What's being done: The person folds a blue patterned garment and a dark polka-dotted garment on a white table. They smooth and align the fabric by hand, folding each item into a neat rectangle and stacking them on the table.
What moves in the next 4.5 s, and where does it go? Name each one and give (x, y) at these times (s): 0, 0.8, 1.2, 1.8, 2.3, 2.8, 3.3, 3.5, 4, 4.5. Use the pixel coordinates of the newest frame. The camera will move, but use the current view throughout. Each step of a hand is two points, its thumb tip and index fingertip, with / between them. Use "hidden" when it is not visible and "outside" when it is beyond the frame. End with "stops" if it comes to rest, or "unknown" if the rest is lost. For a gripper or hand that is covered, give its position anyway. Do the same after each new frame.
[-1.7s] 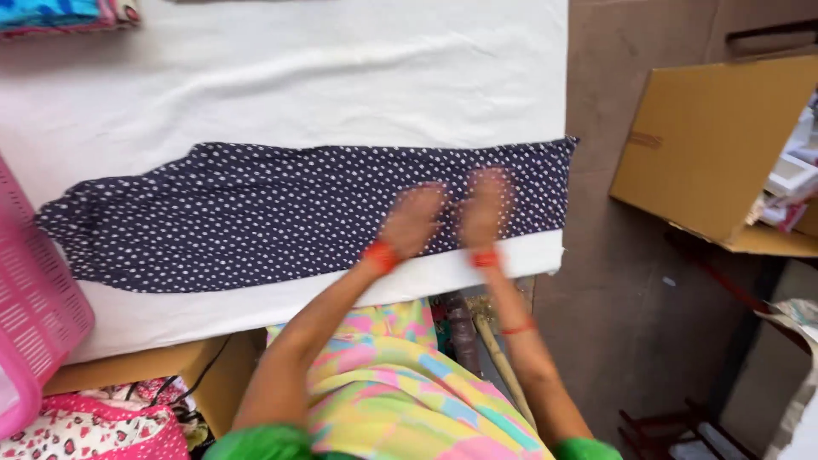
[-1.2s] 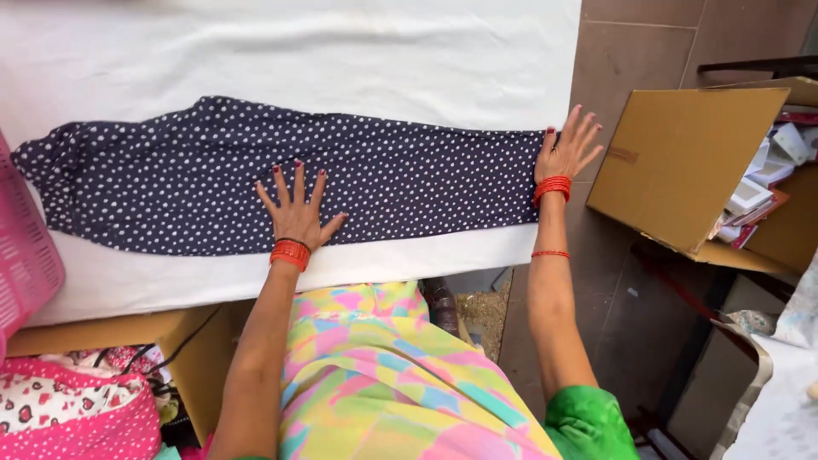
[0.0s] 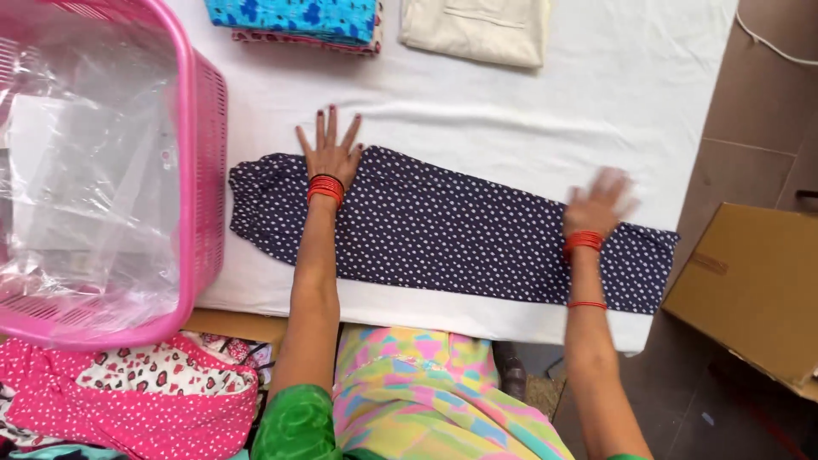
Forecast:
navy polka-dot pants: (435, 230) (435, 230) (435, 230) (435, 230) (435, 230) (440, 186) (393, 187) (396, 190) (366, 180) (366, 189)
left hand: (365, 147)/(366, 119) (392, 272)/(401, 246) (316, 186)/(316, 158) (309, 162)/(300, 133) (319, 200)/(314, 173) (338, 181)/(331, 159) (366, 163)/(385, 168) (388, 181)/(384, 167) (322, 149)/(326, 96) (280, 168)/(273, 163)
right hand: (571, 188)/(606, 166) (342, 129)/(323, 101) (350, 191)/(353, 154) (516, 225)/(548, 223) (645, 228)/(623, 239) (645, 216)/(660, 214) (377, 215)/(380, 202) (363, 238)/(364, 223) (427, 223)/(433, 222) (444, 236)/(454, 224)

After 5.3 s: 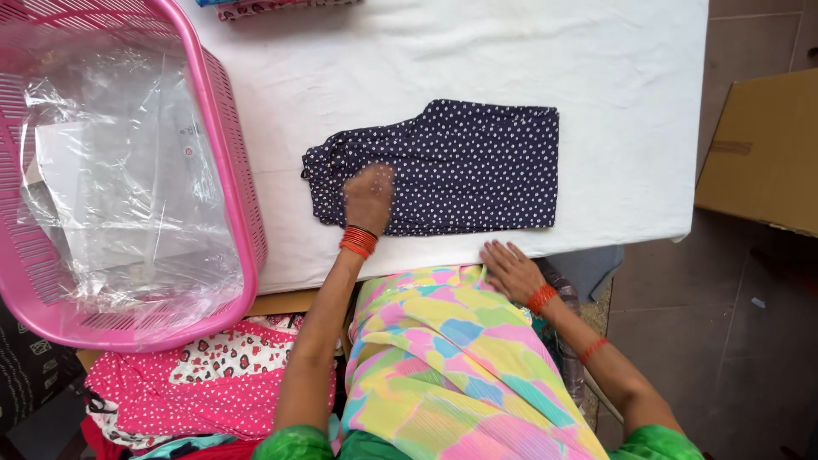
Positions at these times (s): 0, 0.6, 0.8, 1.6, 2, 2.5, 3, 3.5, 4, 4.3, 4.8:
navy polka-dot pants: (437, 171) (454, 184) (454, 184) (454, 184) (454, 184) (454, 184) (454, 184) (454, 184) (454, 184) (441, 184) (392, 197)
left hand: (388, 189)/(389, 170) (428, 261)/(449, 239) (425, 264)/(447, 242) (408, 224)/(407, 210) (419, 229)/(404, 192) (483, 258)/(502, 234) (465, 257)/(491, 249) (484, 203)/(493, 170) (487, 205)/(473, 167) (459, 173)/(437, 141) (417, 169)/(433, 153)
right hand: (490, 266)/(491, 238) (415, 146)/(400, 117) (413, 141)/(406, 107) (369, 160)/(362, 124) (477, 134)/(481, 100) (492, 220)/(482, 192) (549, 107)/(562, 71) (536, 202)/(571, 186) (539, 203)/(574, 190) (540, 206)/(553, 200) (461, 200)/(468, 175)

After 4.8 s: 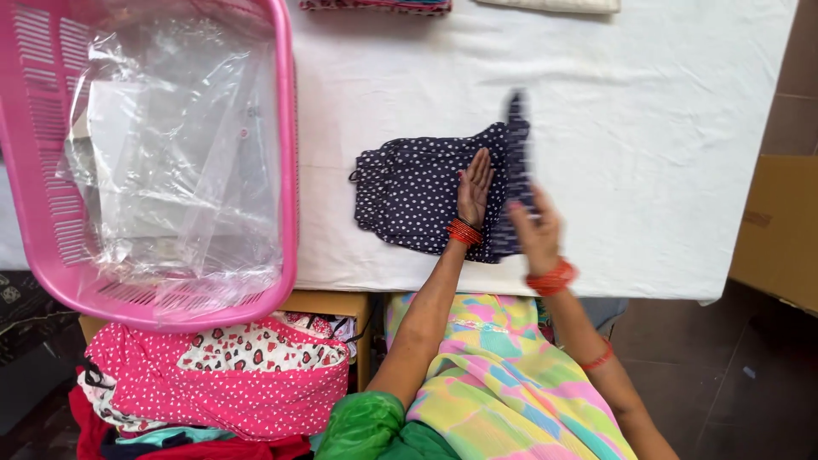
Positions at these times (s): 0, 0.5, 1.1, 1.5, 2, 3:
navy polka-dot pants: (447, 192) (429, 187) (433, 164) (459, 134) stops
left hand: (460, 172)/(477, 159) (432, 208)/(462, 213) (404, 204)/(412, 208) (487, 143)/(506, 126) (476, 88)/(483, 55) (418, 152)/(400, 120)
right hand: (509, 205)/(518, 182) (380, 217)/(384, 187) (428, 220)/(429, 193) (433, 236)/(440, 202) (448, 259)/(445, 228) (453, 122)/(489, 93)

